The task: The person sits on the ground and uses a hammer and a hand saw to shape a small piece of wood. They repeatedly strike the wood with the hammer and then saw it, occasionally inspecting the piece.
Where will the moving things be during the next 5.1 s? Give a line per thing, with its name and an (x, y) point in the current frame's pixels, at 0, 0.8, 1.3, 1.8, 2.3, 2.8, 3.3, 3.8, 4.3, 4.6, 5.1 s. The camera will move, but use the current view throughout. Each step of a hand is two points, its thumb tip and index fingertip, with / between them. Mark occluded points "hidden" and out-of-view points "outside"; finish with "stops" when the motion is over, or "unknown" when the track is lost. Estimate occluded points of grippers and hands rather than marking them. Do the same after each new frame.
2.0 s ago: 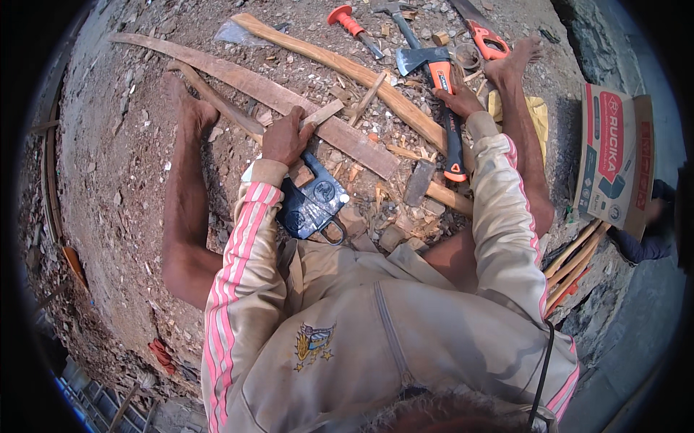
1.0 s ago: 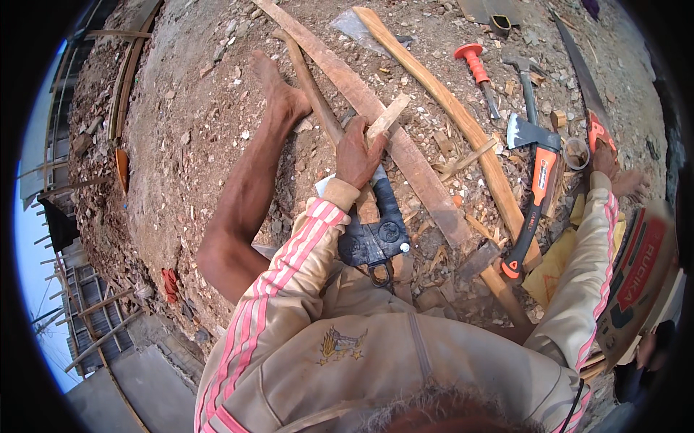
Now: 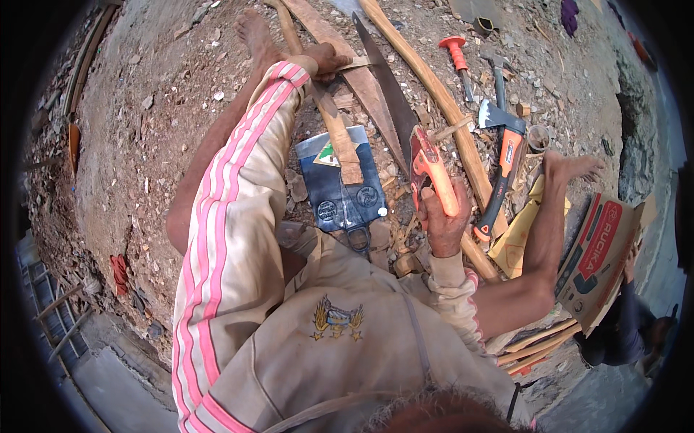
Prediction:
hand saw with orange handle: (403, 121) (399, 138) (399, 137) (407, 140) (402, 132) (406, 131) (404, 112) (407, 109) (415, 128) (414, 128) (405, 112)
small flat piece of wood: (356, 63) (355, 62) (353, 64) (351, 58) (351, 57) (350, 58) (350, 53) stops
left hand: (352, 60)/(330, 73) (351, 58)/(326, 70) (351, 59)/(327, 67) (349, 52)/(327, 59) (348, 53)/(327, 60) (348, 53)/(328, 58) (348, 52)/(327, 58) (346, 51)/(327, 57) (347, 52)/(326, 56) (348, 46)/(328, 52) (339, 47)/(327, 51)
right hand: (424, 190)/(431, 185) (409, 205)/(420, 175) (409, 205)/(419, 175) (415, 206)/(426, 175) (415, 203)/(421, 173) (418, 193)/(422, 164) (415, 180)/(419, 156) (419, 178)/(420, 152) (423, 182)/(425, 159) (422, 186)/(428, 157) (420, 181)/(425, 153)

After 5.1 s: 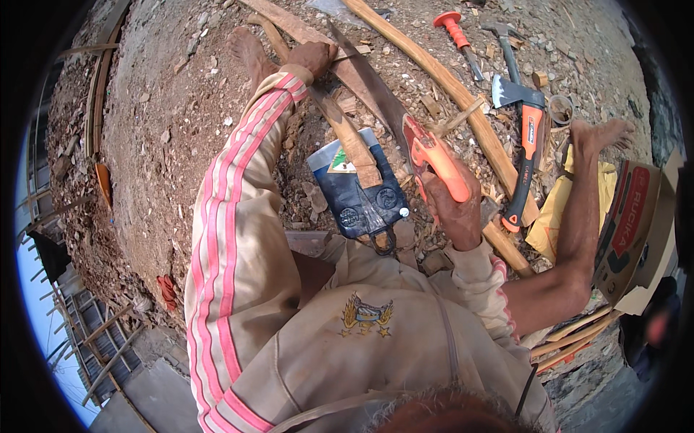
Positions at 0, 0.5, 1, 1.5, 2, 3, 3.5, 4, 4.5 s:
hand saw with orange handle: (397, 115) (384, 100) (401, 126) (401, 125) (383, 92) (409, 129) (389, 112) (400, 106) (402, 129)
right hand: (428, 183)/(431, 151) (411, 160)/(412, 132) (425, 180)/(426, 153) (428, 186)/(434, 153) (406, 143)/(410, 115) (435, 183)/(440, 148) (418, 178)/(423, 145) (429, 161)/(431, 129) (422, 192)/(428, 164)

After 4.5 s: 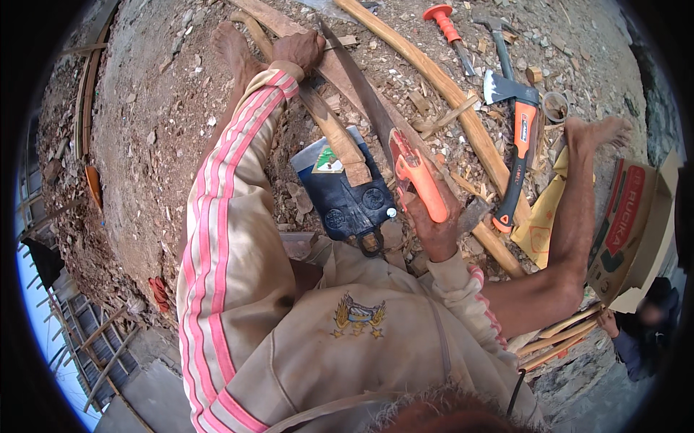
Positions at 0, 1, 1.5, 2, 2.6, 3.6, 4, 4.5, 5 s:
hand saw with orange handle: (386, 128) (394, 129) (404, 132) (383, 102) (395, 124) (375, 108) (407, 115) (419, 138) (419, 138)
small flat piece of wood: (333, 43) (335, 53) (333, 43) (327, 41) (330, 40) (317, 65) (340, 65) (385, 123) outside
left hand: (320, 37)/(310, 40) (328, 48)/(319, 48) (323, 43)/(313, 44) (319, 40)/(310, 41) (320, 43)/(312, 42) (312, 63)/(308, 67) (330, 78)/(321, 79) (371, 140)/(379, 118) unknown
right hand: (408, 194)/(414, 164) (433, 205)/(439, 170) (433, 193)/(433, 160) (418, 160)/(418, 133) (423, 179)/(426, 147) (435, 160)/(428, 166) (461, 173)/(468, 168) unknown

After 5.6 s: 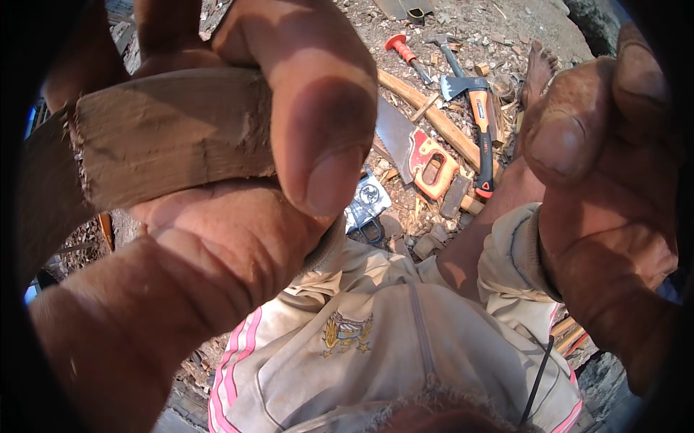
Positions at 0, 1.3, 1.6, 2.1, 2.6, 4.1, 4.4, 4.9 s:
small flat piece of wood: (152, 141) (191, 192) (193, 187) (203, 175) (220, 162) (363, 172) (357, 211) (347, 186)

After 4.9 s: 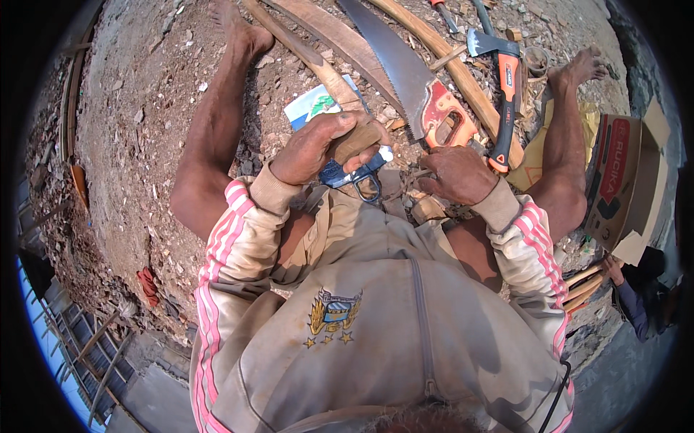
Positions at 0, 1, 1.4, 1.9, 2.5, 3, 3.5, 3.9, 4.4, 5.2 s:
hand saw with orange handle: (410, 78) (410, 78) (406, 76) (408, 64) (438, 41) outside (515, 7) (509, 10) stops
orange and black hatchet: (509, 87) (509, 87) (509, 87) (509, 87) (509, 87) (509, 87) (509, 87) (506, 84) (498, 108) (408, 75)
small flat piece of wood: (356, 141) (390, 137) (334, 82) (348, 51) (342, 48) (391, 49) (400, 60) (369, 54) (357, 49) (362, 55)
left hand: (353, 113)/(383, 144) (373, 121)/(387, 126) (330, 90)/(342, 85) (340, 60)/(347, 57) (341, 56)/(338, 55) (387, 48)/(381, 41) (395, 54)/(392, 46) (346, 40)/(347, 54) (348, 41)/(338, 54) (352, 45)/(358, 63)
right hand: (423, 179)/(429, 168) (393, 177)/(404, 172) (431, 157)/(436, 152) (457, 113)/(463, 104) (487, 114)/(495, 98) (513, 22)/(515, 27) (529, 43)/(534, 40) (496, 105)/(511, 102) (494, 129)/(491, 121) (404, 104)/(414, 81)

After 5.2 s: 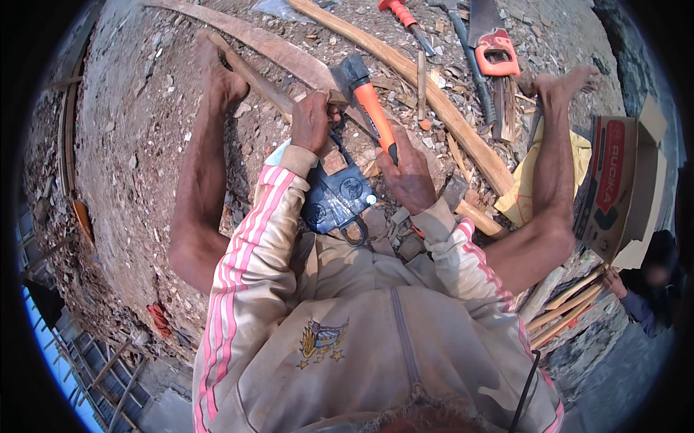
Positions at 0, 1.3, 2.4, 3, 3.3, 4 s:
orange and black hatchet: (380, 124) (371, 120) (372, 129) (390, 111) (377, 126) (377, 127)
right hand: (381, 151)/(389, 125) (370, 158)/(381, 143) (371, 157)/(382, 144) (376, 146)/(390, 139) (373, 150)/(386, 140) (373, 150)/(384, 141)

